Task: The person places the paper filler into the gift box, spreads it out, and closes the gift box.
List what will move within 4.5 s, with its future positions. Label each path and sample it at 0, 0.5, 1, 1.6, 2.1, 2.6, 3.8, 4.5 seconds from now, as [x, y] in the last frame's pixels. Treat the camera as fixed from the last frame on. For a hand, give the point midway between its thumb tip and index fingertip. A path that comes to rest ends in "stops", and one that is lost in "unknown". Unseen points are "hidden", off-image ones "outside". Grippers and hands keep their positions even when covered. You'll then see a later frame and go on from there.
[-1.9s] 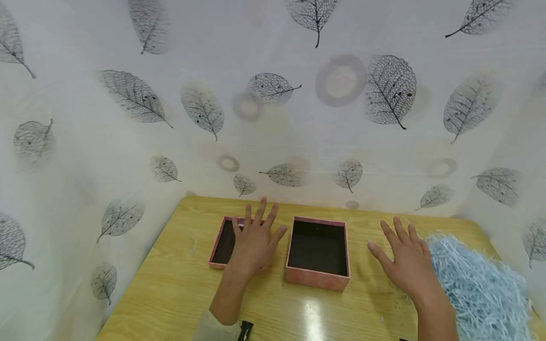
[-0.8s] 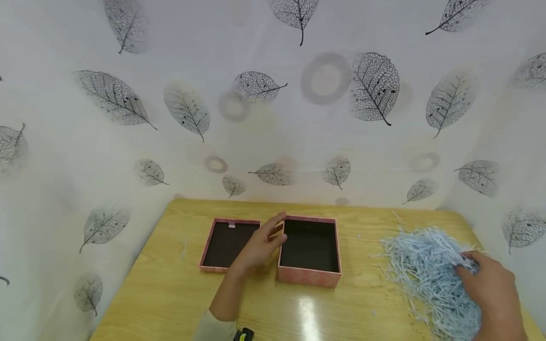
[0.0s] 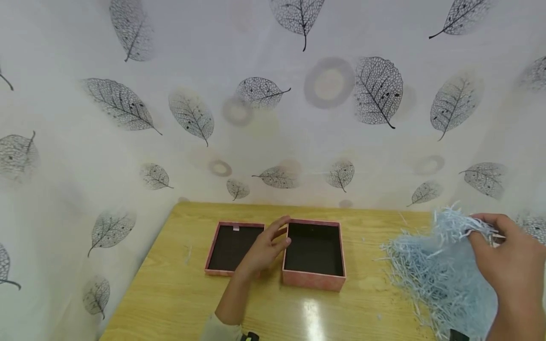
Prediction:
bunch of light blue shredded paper: [457, 227] [447, 198] [394, 181] [323, 186] [310, 230] [302, 246] [310, 253] [310, 253]
right hand: [483, 225] [471, 188] [412, 168] [343, 171] [320, 216] [308, 239] [394, 232] [435, 247]

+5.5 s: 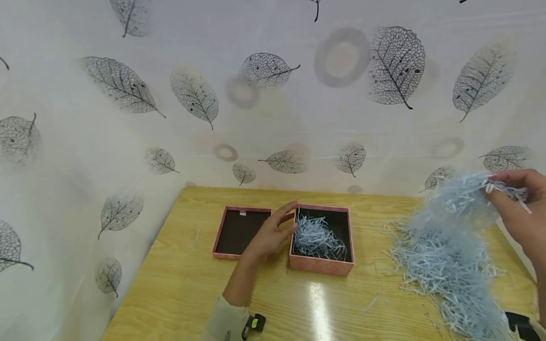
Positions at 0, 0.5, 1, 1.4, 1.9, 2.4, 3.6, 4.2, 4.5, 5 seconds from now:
bunch of light blue shredded paper: [462, 199] [453, 177] [393, 175] [341, 193] [323, 221] [316, 236] [308, 232] [317, 236] stops
right hand: [492, 184] [475, 161] [417, 155] [359, 173] [334, 202] [320, 233] [303, 246] [315, 231] [367, 221] [447, 223]

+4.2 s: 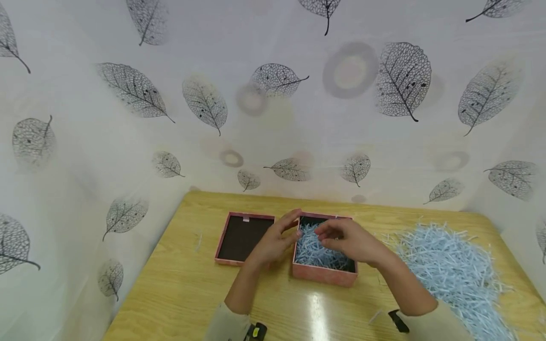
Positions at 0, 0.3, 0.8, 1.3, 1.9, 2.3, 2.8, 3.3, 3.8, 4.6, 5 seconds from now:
bunch of light blue shredded paper: hidden hidden hidden [443, 252] [453, 235] [452, 216] [421, 198] [360, 202] [330, 223] [326, 239] [327, 240]
right hand: [319, 240] [371, 231] [452, 236] [461, 248] [479, 222] [486, 203] [447, 181] [380, 179] [348, 199] [337, 222] [337, 218]

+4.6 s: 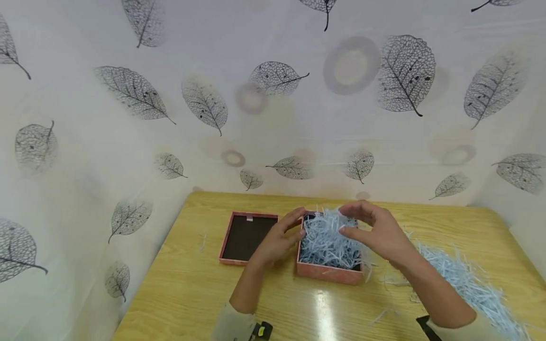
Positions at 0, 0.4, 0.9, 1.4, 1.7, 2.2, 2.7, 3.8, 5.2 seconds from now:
bunch of light blue shredded paper: hidden hidden hidden hidden hidden hidden hidden [422, 261] [368, 189]
right hand: [340, 221] [341, 217] [315, 226] [314, 226] [322, 218] [305, 251] [329, 233] [423, 256] [364, 183]

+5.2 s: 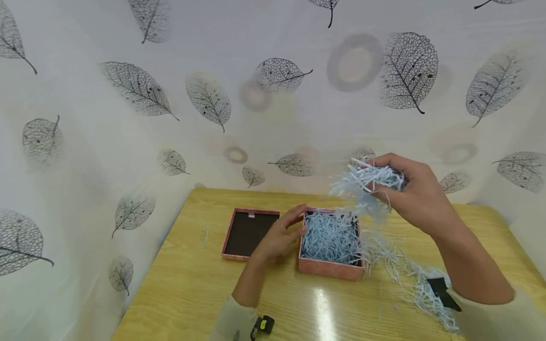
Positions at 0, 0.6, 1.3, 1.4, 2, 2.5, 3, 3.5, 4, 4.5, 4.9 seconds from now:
bunch of light blue shredded paper: [370, 185] [326, 231] [328, 237] [328, 237] [330, 231] [325, 242] [328, 232] [328, 236] [329, 242] [327, 243] [330, 238]
right hand: [366, 179] [328, 227] [330, 224] [330, 229] [309, 255] [318, 240] [316, 253] [310, 241] [321, 217] [312, 225] [370, 217]

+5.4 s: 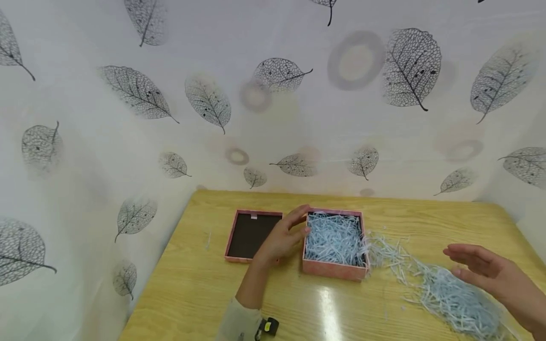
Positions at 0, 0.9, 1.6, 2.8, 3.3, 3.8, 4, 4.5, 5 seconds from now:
bunch of light blue shredded paper: [456, 299] [446, 298] [406, 237] [334, 239] [331, 244] stops
right hand: [447, 257] [437, 282] [406, 214] [341, 217] [323, 231] [322, 227] [329, 217] [317, 244] [334, 227]

